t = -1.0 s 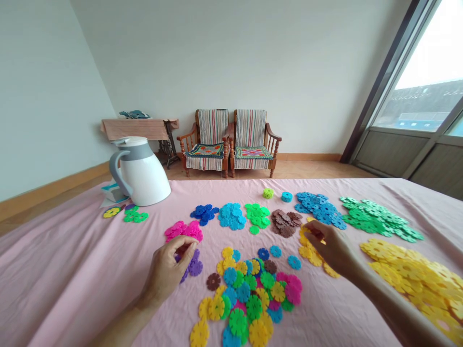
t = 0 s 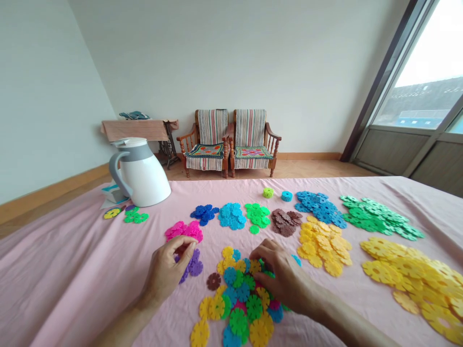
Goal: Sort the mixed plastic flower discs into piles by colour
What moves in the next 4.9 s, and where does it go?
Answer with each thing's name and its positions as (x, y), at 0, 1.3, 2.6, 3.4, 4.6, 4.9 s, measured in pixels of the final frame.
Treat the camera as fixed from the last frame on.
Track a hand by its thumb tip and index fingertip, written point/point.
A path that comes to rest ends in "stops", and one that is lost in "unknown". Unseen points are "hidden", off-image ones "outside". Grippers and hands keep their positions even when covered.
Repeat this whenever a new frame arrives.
right hand: (258, 274)/(252, 266) (243, 271)/(241, 264) (287, 239)/(283, 240) (240, 250)/(238, 251) (239, 265)/(228, 263) (234, 274)/(226, 269)

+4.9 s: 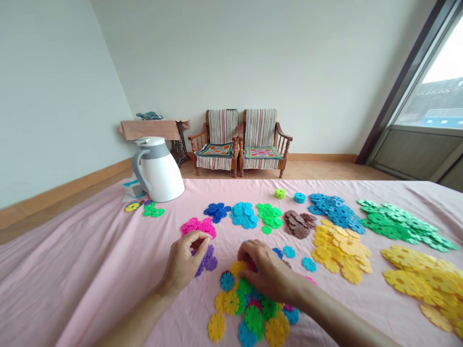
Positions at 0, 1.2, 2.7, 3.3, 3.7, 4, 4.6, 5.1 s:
yellow flower disc: (238, 268) (238, 268) (238, 268) (288, 251) hidden hidden hidden hidden
yellow flower disc: (231, 303) (231, 303) (231, 303) (231, 303) (231, 303) (231, 303) (226, 303) (310, 253)
right hand: (248, 271)/(240, 266) (299, 289)/(296, 282) (252, 269)/(243, 265) (290, 250)/(289, 257) (340, 244)/(334, 242) (287, 271)/(283, 274) (229, 313)/(230, 313) (314, 253)/(308, 255)

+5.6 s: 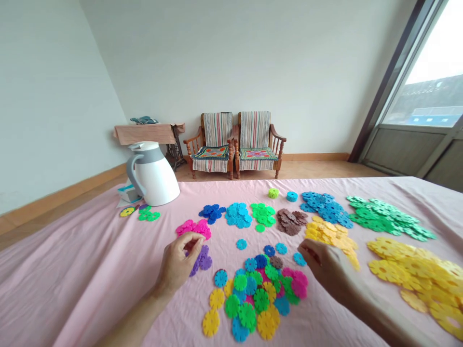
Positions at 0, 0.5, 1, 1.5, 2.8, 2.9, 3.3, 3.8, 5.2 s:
dark blue flower disc: (251, 264) (251, 264) (251, 260) (211, 206) hidden hidden hidden hidden hidden
dark blue flower disc: (260, 261) (260, 261) (260, 261) (260, 261) (251, 234) (231, 217) (223, 208) hidden hidden
left hand: (202, 241)/(204, 242) (248, 265)/(251, 262) (259, 264)/(264, 261) (213, 206)/(214, 206) (248, 234)/(251, 238) (234, 220)/(236, 222) (227, 212)/(229, 210) (270, 256)/(272, 249) (242, 246)/(243, 240)
right hand: (302, 249)/(304, 258) (305, 262)/(309, 273) (304, 262)/(306, 272) stops

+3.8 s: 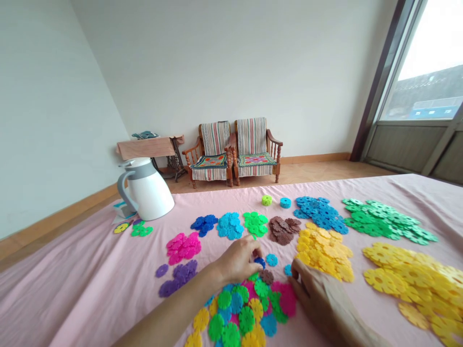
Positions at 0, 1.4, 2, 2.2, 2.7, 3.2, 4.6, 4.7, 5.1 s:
light blue flower disc: (271, 260) (271, 260) (271, 260) (271, 260) (271, 259) (239, 231) hidden hidden hidden
light blue flower disc: (288, 270) (288, 270) (288, 270) (288, 270) (288, 270) (288, 270) (236, 223) hidden hidden
left hand: (260, 270)/(262, 262) (231, 260)/(232, 254) (248, 244)/(252, 245) (270, 262)/(273, 256) (272, 268)/(273, 258) (239, 235)/(242, 235) (235, 227)/(238, 224) (229, 224)/(231, 220) (233, 283)/(238, 273)
right hand: (293, 275)/(295, 284) (293, 276)/(296, 284) (293, 275)/(295, 284) (293, 276)/(295, 285) (293, 277)/(295, 285) (292, 275)/(296, 285) (305, 268)/(305, 276) stops

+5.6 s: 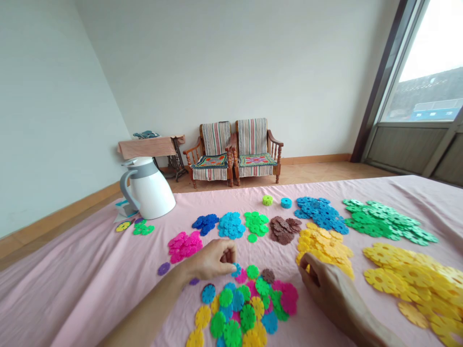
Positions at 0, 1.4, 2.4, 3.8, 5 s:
brown flower disc: hidden hidden (218, 285) (270, 293) hidden
left hand: (234, 270)/(234, 265) (208, 305)/(211, 289) (215, 287)/(220, 279) (255, 291)/(257, 291) (165, 244)/(163, 244)
right hand: (304, 269)/(305, 279) (304, 273)/(304, 280) (302, 274)/(303, 282) (276, 295)/(275, 303) (278, 282)/(266, 278)

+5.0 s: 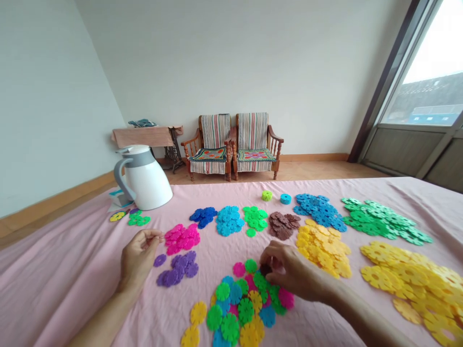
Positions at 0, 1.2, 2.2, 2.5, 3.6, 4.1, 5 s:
green flower disc: (260, 280) (260, 280) (262, 262) (264, 228) hidden hidden hidden
light blue flower disc: hidden (261, 269) (261, 269) (261, 269) (261, 269) (261, 269) (243, 233)
left hand: (161, 236)/(159, 235) (163, 237)/(162, 236) (166, 238)/(165, 237) (165, 239)/(165, 238) (167, 240)/(168, 239) stops
right hand: (276, 277)/(264, 273) (297, 292)/(287, 282) (269, 264)/(267, 266) (267, 230)/(264, 232) (259, 267)/(256, 263) (264, 255)/(263, 256) (250, 236)/(249, 237)

